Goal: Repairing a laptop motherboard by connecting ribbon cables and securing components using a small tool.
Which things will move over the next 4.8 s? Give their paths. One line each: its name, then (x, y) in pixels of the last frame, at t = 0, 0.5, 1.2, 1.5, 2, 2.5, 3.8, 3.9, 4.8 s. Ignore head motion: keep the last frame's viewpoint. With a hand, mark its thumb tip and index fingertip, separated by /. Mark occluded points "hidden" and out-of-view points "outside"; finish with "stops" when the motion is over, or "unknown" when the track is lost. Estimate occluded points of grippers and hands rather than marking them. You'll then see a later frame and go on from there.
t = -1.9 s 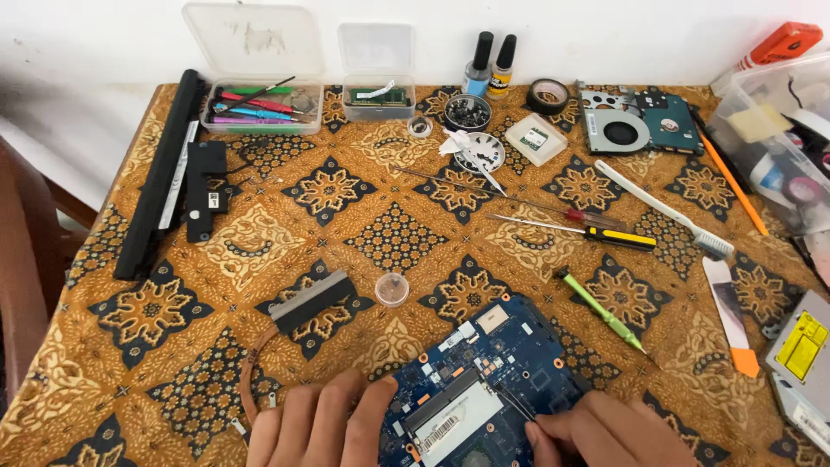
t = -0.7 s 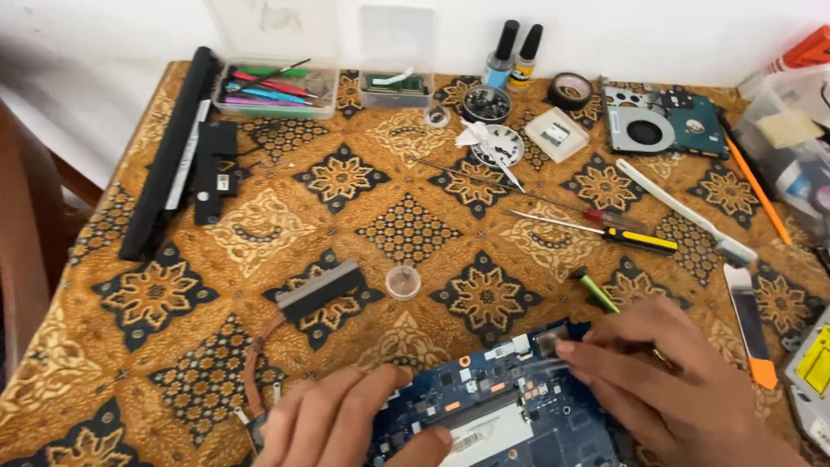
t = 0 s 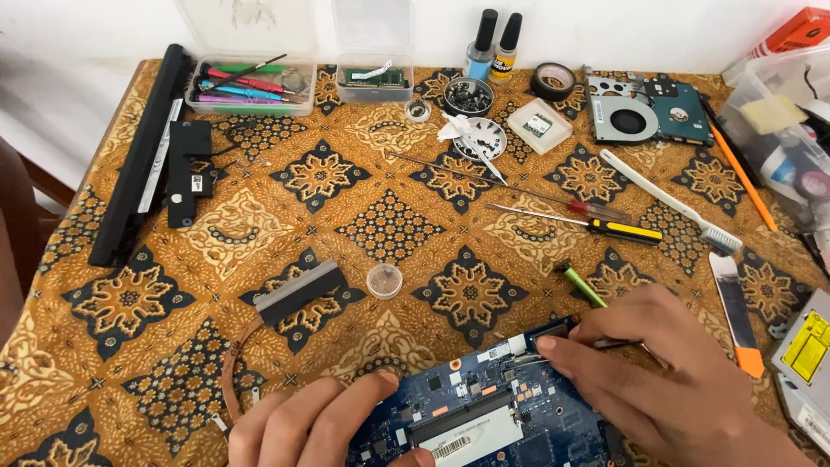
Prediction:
metal tweezers: (552, 355) (552, 359) (530, 372) (525, 374) (523, 374) (522, 374) (517, 375) (516, 376) (523, 379)
left hand: (419, 433)/(384, 379) (424, 441)/(390, 376) (426, 447)/(389, 376) (426, 450)/(393, 377) (425, 450)/(392, 379) (425, 447)/(393, 377) (430, 451)/(394, 380) stops
right hand: (557, 366)/(539, 342) (560, 367)/(547, 344) (540, 385)/(525, 359) (546, 388)/(525, 359) (546, 379)/(525, 358) (539, 385)/(519, 359) (531, 392)/(517, 364) (530, 388)/(515, 361) (543, 387)/(523, 360)

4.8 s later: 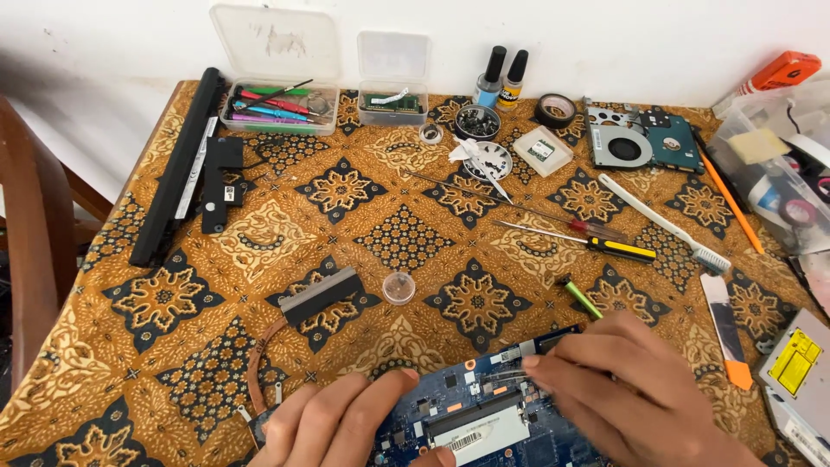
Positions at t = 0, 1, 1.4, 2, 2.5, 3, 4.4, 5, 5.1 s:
blue laptop motherboard: (482, 433) (483, 440) (485, 452) (482, 452) (478, 462) stops
metal tweezers: (528, 376) (532, 384) (469, 416) (498, 410) (499, 410) (494, 397) (482, 406) stops
left hand: (443, 440)/(407, 378) (405, 454)/(430, 401) outside/(448, 436) outside/(441, 441) outside/(440, 441) outside/(429, 435) outside/(433, 402) stops
right hand: (546, 383)/(528, 359) (546, 398)/(537, 375) (479, 427)/(469, 407) (469, 431)/(452, 414) (476, 434)/(444, 404) (469, 425)/(454, 403) (450, 406)/(443, 392) (454, 401)/(441, 383) (454, 401)/(439, 386)

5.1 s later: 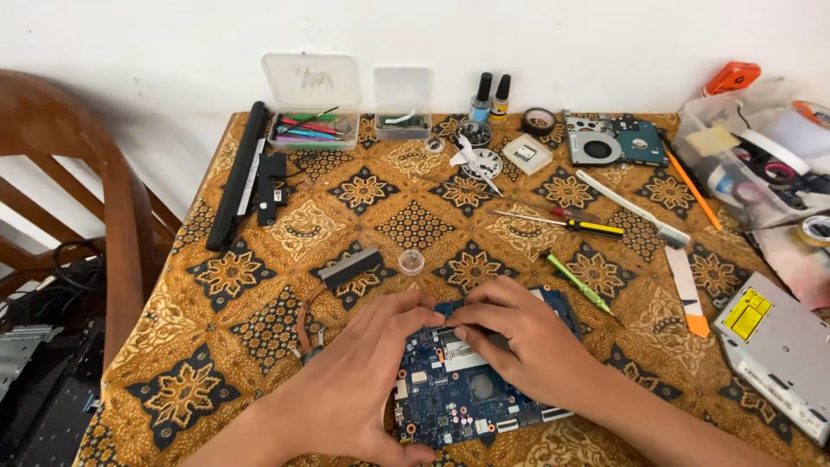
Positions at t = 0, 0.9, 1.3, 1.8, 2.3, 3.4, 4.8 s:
blue laptop motherboard: (477, 368) (490, 370) stops
metal tweezers: (480, 331) hidden hidden hidden hidden (641, 298) (641, 298)
heatsink with copper heat pipe: (315, 292) (315, 292) (336, 280) (330, 279) (308, 294) (423, 294) (423, 319)
left hand: (438, 462)/(441, 318) (433, 458)/(433, 313) (357, 287)/(343, 258) (348, 282)/(342, 257) (333, 273)/(323, 249) (449, 239)/(431, 208) (391, 371)/(399, 347)
right hand: (458, 334)/(446, 325) (588, 279)/(575, 269) (589, 299)/(583, 292) (602, 305)/(594, 288) (573, 290)/(591, 272) (540, 401)/(497, 381) (529, 368)/(539, 346)

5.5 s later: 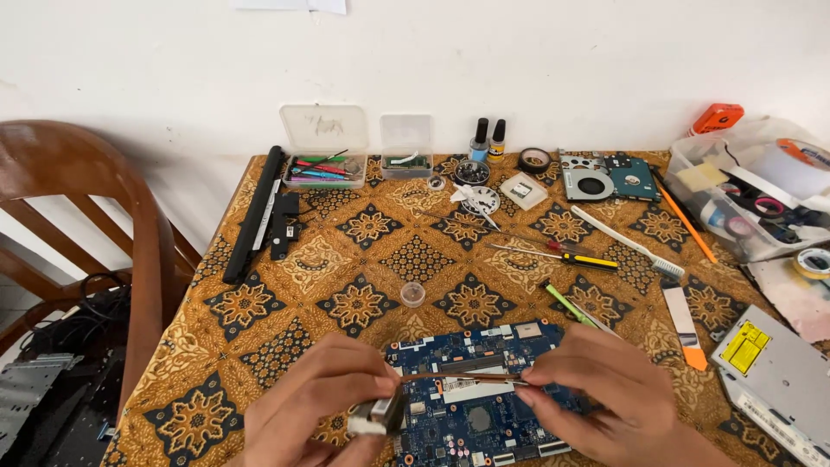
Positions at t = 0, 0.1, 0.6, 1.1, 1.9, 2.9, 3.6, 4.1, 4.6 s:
heatsink with copper heat pipe: (418, 376) (418, 381) (419, 381) (424, 364) (411, 388) (421, 355) (384, 343) (383, 349) (399, 363)
green precision screwdriver: (575, 310) (575, 310) (575, 310) (575, 310) (575, 310) (575, 310) (564, 301) (584, 267) (591, 353)
left hand: (392, 430)/(394, 385) (384, 417)/(391, 388) (390, 427)/(415, 410) (422, 443)/(422, 435) outside/(398, 404) (418, 365)/(436, 376) (382, 346)/(394, 394) (378, 357)/(367, 405) (402, 378)/(416, 394)
right hand: (515, 390)/(521, 376) (519, 387)/(523, 372) (516, 385)/(516, 365) (528, 362)/(529, 346) (517, 390)/(517, 374) (533, 388)/(526, 380) (559, 316)/(576, 303) (590, 290)/(596, 277) (617, 372)/(648, 334)

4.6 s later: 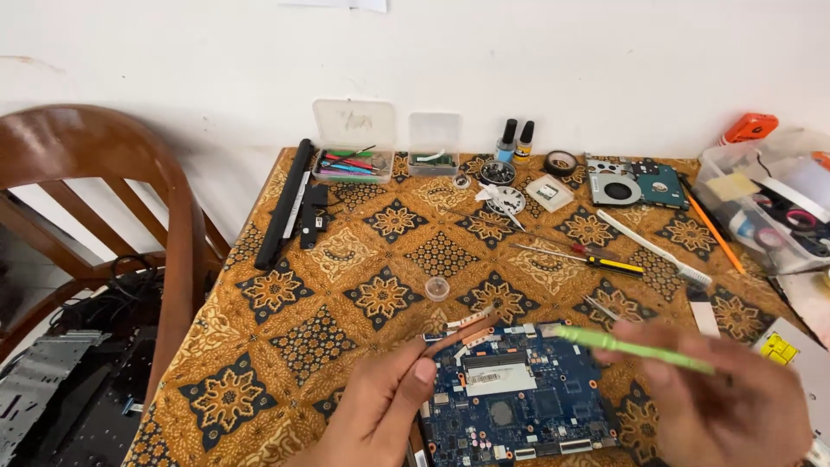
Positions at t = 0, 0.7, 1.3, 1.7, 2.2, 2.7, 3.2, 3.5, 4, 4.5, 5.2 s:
heatsink with copper heat pipe: (428, 352) (425, 353) (433, 354) (436, 367) (429, 361) (436, 373) (450, 402) (453, 414) (452, 408) (436, 383) (444, 385)
green precision screwdriver: (629, 348) (594, 362) (560, 340) (554, 356) (546, 354) (559, 363) (581, 369) (574, 370) (573, 373) (587, 380) (587, 365)
left hand: (432, 366)/(443, 383) (433, 360)/(417, 400) (437, 366)/(421, 402) (441, 380)/(424, 415) (439, 370)/(427, 409) (444, 387)/(427, 420) (451, 428)/(434, 438) (453, 438)/(436, 443) (452, 435)/(434, 436) (436, 406)/(417, 422) (444, 406)/(416, 423)
right hand: (649, 371)/(684, 333) (614, 382)/(629, 364) (561, 349)/(568, 323) (553, 352)/(550, 357) (541, 364)/(549, 351) (548, 374)/(546, 353) (556, 387)/(562, 366) (563, 387)/(558, 360) (556, 387)/(550, 361) (567, 389)/(562, 358) (576, 369)/(575, 341)

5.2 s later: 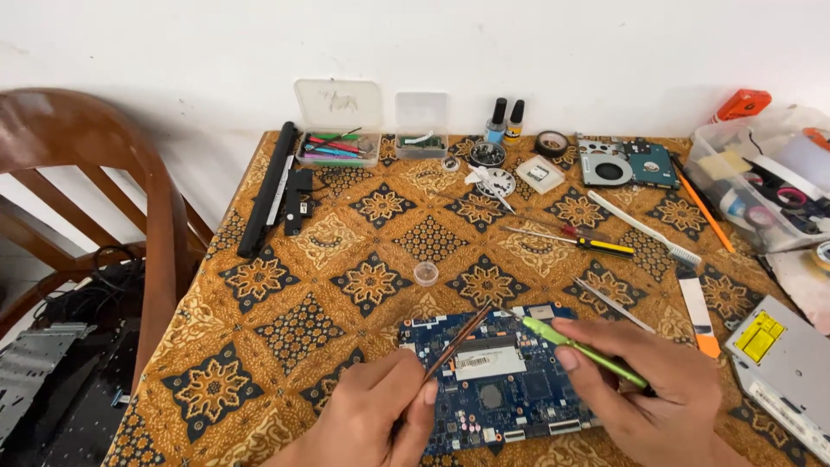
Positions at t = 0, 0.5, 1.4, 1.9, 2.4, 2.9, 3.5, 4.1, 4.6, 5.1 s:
heatsink with copper heat pipe: (432, 370) (432, 375) (439, 383) (438, 384) (438, 386) (440, 384) (443, 382) (434, 371) stops
green precision screwdriver: (577, 346) (587, 351) (585, 354) (578, 345) (568, 344) (574, 344) (576, 347) (571, 373) (539, 380) (538, 380)
right hand: (566, 350)/(565, 321) (572, 354)/(575, 324) (576, 353)/(575, 329) (576, 342)/(548, 330) (578, 345)/(546, 341) (554, 356)/(554, 327) (553, 358)/(559, 324) (546, 389)/(553, 356) (527, 388)/(519, 357) (527, 388)/(522, 363)

